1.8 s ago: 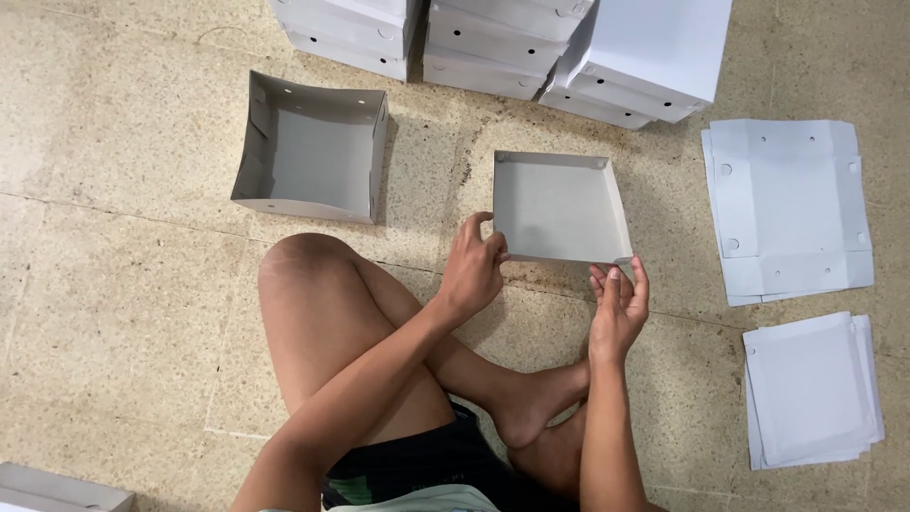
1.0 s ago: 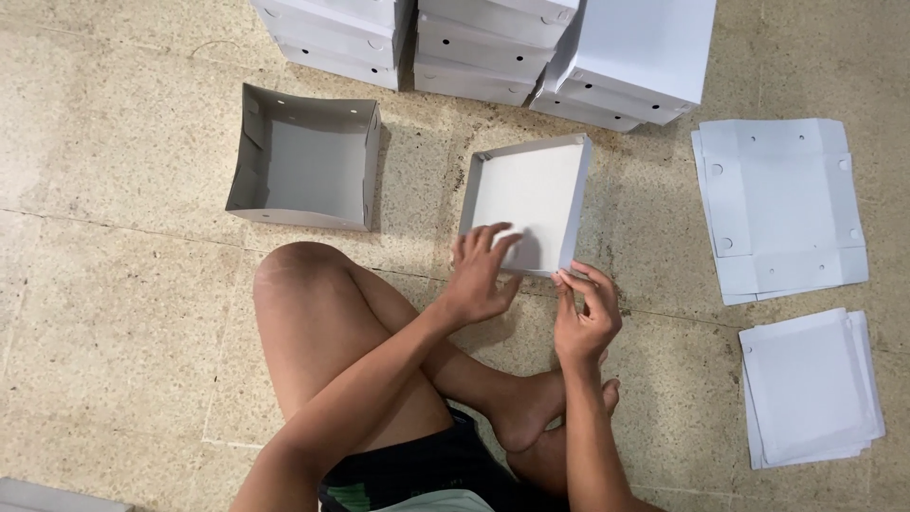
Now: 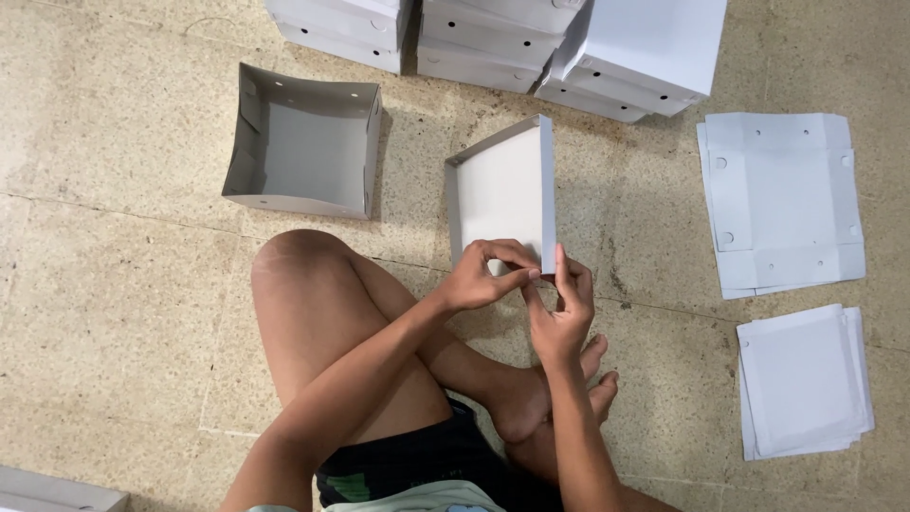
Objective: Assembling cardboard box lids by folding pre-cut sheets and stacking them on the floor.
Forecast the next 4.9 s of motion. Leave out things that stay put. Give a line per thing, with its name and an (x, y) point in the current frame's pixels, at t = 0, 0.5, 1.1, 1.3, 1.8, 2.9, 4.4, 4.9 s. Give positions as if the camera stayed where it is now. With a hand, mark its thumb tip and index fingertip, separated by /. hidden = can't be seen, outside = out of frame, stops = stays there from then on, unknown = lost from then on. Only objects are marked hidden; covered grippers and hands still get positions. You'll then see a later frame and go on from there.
shallow white cardboard box lid: (500, 195) (476, 193) (476, 194) (476, 189) (471, 191) (515, 203) (545, 194) (528, 190)
left hand: (539, 275)/(545, 270) (536, 264)/(540, 258) (533, 262)/(539, 261) (534, 261)/(537, 260) (535, 257)/(531, 258) (491, 269)/(506, 249) (524, 278)/(541, 258) (523, 272)/(531, 263)
right hand: (526, 279)/(564, 246) (543, 276)/(553, 270) (544, 273)/(543, 266) (539, 272)/(540, 266) (527, 275)/(533, 267) (531, 283)/(535, 283) (537, 272)/(538, 253) (540, 273)/(535, 268)

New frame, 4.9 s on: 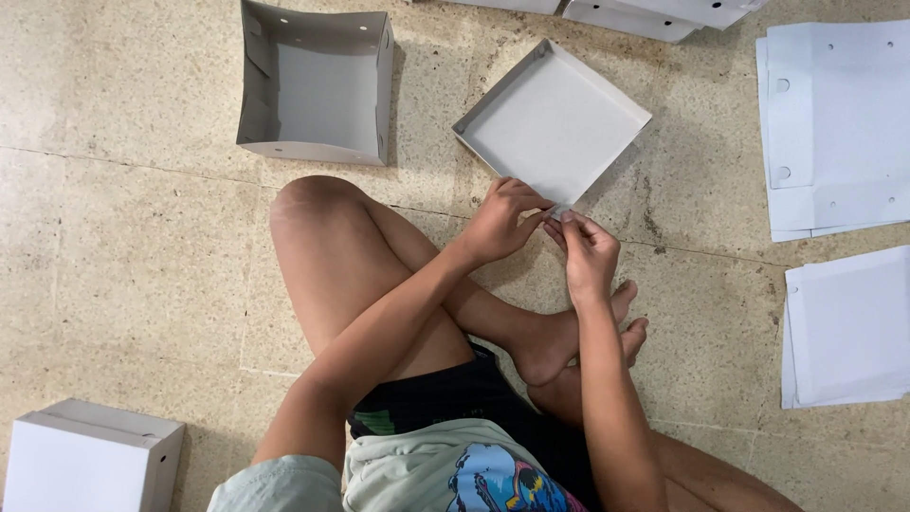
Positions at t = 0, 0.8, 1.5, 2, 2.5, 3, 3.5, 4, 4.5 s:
shallow white cardboard box lid: (552, 125) (550, 130) (534, 106) (544, 121) (548, 126) (562, 141) stops
left hand: (545, 216)/(555, 206) (550, 217)/(558, 217) (549, 210)/(560, 192) (545, 217)/(555, 183) (553, 213)/(547, 214) (501, 211)/(504, 209) (493, 213)/(496, 213) (493, 202)/(493, 204) (496, 194)/(492, 165)
right hand: (564, 216)/(558, 211) (564, 222)/(562, 222) (553, 221)/(556, 208) (553, 226)/(587, 190) (549, 226)/(587, 191) (604, 219)/(613, 199) (606, 218)/(606, 213) stops

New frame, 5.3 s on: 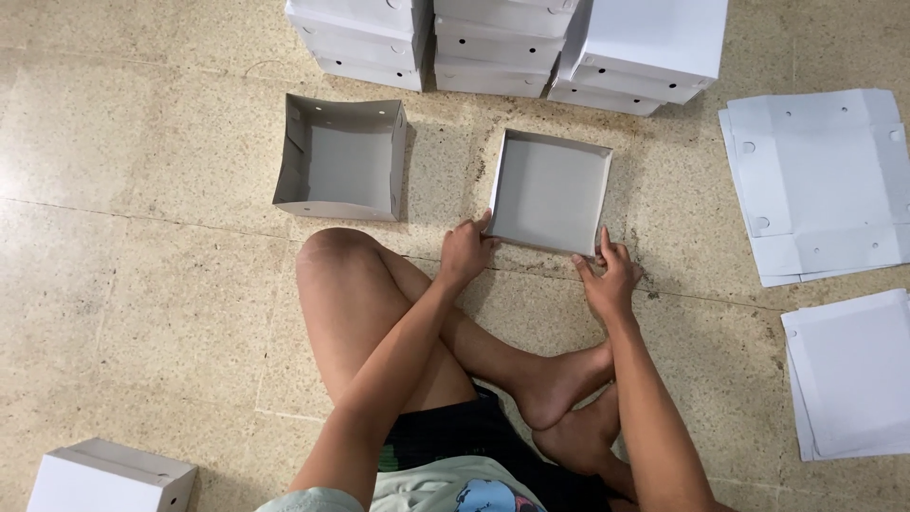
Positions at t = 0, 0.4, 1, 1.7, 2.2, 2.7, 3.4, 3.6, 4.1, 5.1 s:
shallow white cardboard box lid: (550, 192) (549, 194) (548, 190) (529, 192) (542, 197) (543, 195) (522, 176) (518, 180) (537, 186) (564, 197)
left hand: (496, 240)/(489, 215) (492, 240)/(493, 233) (491, 234)/(490, 217) (490, 237)/(470, 221) (490, 246)/(486, 223) (492, 245)/(485, 231) (498, 229)/(472, 226) (478, 230)/(467, 224) (488, 243)/(480, 229) (425, 208)/(391, 180)
right hand: (577, 258)/(602, 230) (575, 256)/(586, 233) (580, 253)/(591, 230) (578, 267)/(615, 229) (575, 258)/(584, 238) (578, 258)/(589, 242) (578, 267)/(571, 262) (577, 269)/(601, 240) (571, 267)/(610, 230) (618, 225)/(630, 216)

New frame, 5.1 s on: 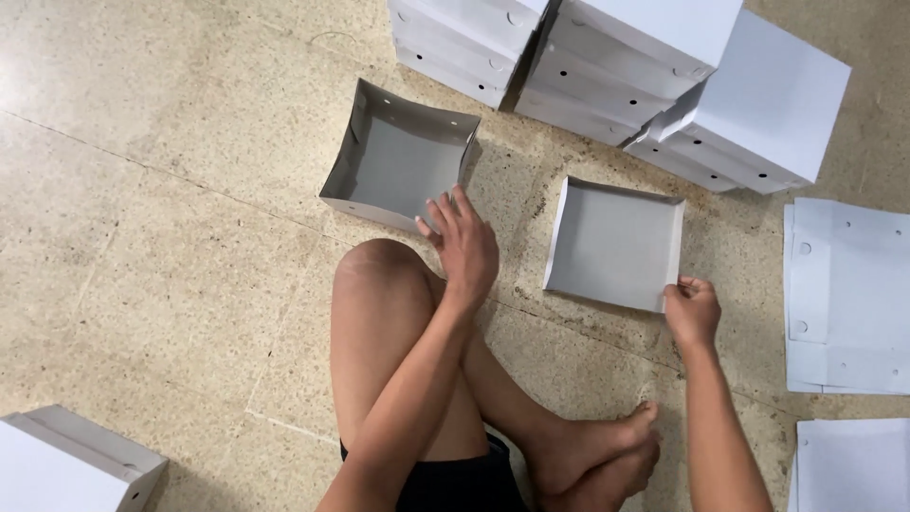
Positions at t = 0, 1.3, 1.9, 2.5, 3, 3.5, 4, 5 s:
shallow white cardboard box lid: (616, 245) (721, 267) (628, 181) (614, 229) (604, 256) (613, 265) (613, 228) (536, 199)
deep white cardboard box base: (401, 156) (518, 224) (582, 259) (573, 277) (567, 303) (575, 318) (590, 299) (608, 222)
left hand: (482, 229)/(455, 192) (467, 245)/(444, 205) (548, 305)/(512, 241) (538, 300)/(512, 240) (540, 292)/(507, 226) (536, 294)/(548, 251) (557, 299)/(540, 242) (517, 272)/(516, 225)
right hand: (668, 290)/(680, 282) (770, 271)/(781, 253) (660, 200)/(667, 171) (622, 273)/(630, 246) (566, 323)/(574, 300) (587, 339)/(671, 326) (614, 305)/(659, 283) (601, 300)/(606, 272)

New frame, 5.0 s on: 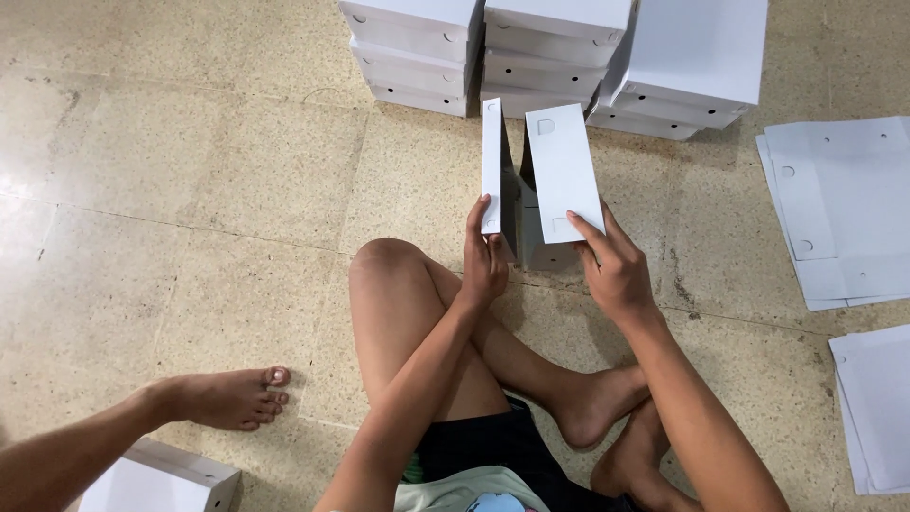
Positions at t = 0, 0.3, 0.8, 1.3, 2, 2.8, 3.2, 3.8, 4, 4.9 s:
shallow white cardboard box lid: (495, 171) (510, 174) (512, 175) (526, 180) (541, 178) (537, 226) (543, 232) (550, 231) (544, 203) (625, 156)
deep white cardboard box base: (562, 176) (554, 181) (549, 184) (559, 180) (577, 176) (582, 232) (592, 237) (593, 233) (612, 207) hidden
left hand: (494, 234)/(485, 197) (510, 244)/(503, 205) (510, 247)/(504, 206) (525, 252)/(521, 212) (520, 204)/(529, 180) (540, 209)/(530, 149) (573, 226)/(542, 155) (567, 228)/(544, 165) (593, 253)/(575, 176) (495, 205)/(508, 187)
right hand: (574, 246)/(567, 216) (565, 250)/(552, 225) (557, 257)/(545, 230) (560, 251)/(553, 220) (577, 224)/(582, 189) (596, 217)/(594, 184) (612, 208)/(621, 171) (603, 211)/(623, 176) (569, 219)/(626, 183) (680, 202)/(664, 191)

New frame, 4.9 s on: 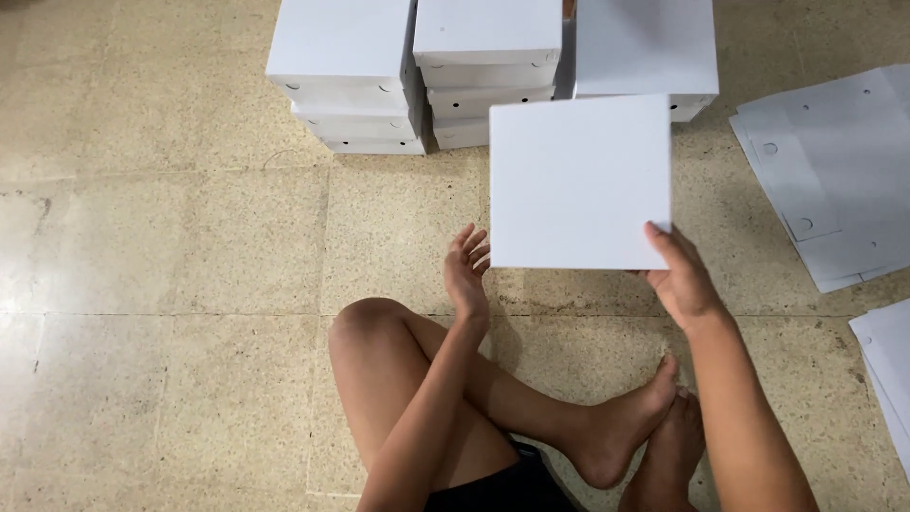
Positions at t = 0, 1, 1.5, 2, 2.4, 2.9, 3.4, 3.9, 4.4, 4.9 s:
shallow white cardboard box lid: (580, 182) (665, 18) outside stops
deep white cardboard box base: hidden (640, 90) (640, 61) stops
flat pre-cut cardboard sheet with holes: (839, 171) (839, 171) (839, 171) (839, 171) (839, 171) (839, 171) (851, 188) (852, 187) (845, 176) outside
left hand: (460, 249)/(473, 225) (569, 282)/(558, 255) (572, 283)/(562, 256) (563, 292)/(558, 265) (562, 293)/(558, 267) (559, 285)/(552, 267) (733, 287)/(743, 248) (782, 313)/(816, 280) (781, 312)/(817, 276) (803, 308)/(814, 267)
right hand: (646, 224)/(631, 209) (752, 16)/(726, 57) (763, 18)/(746, 21) (636, 226)/(662, 197) (674, 253)/(668, 234) (807, 269)/(865, 260) (835, 272)/(848, 265) (882, 284)/(876, 274) outside outside

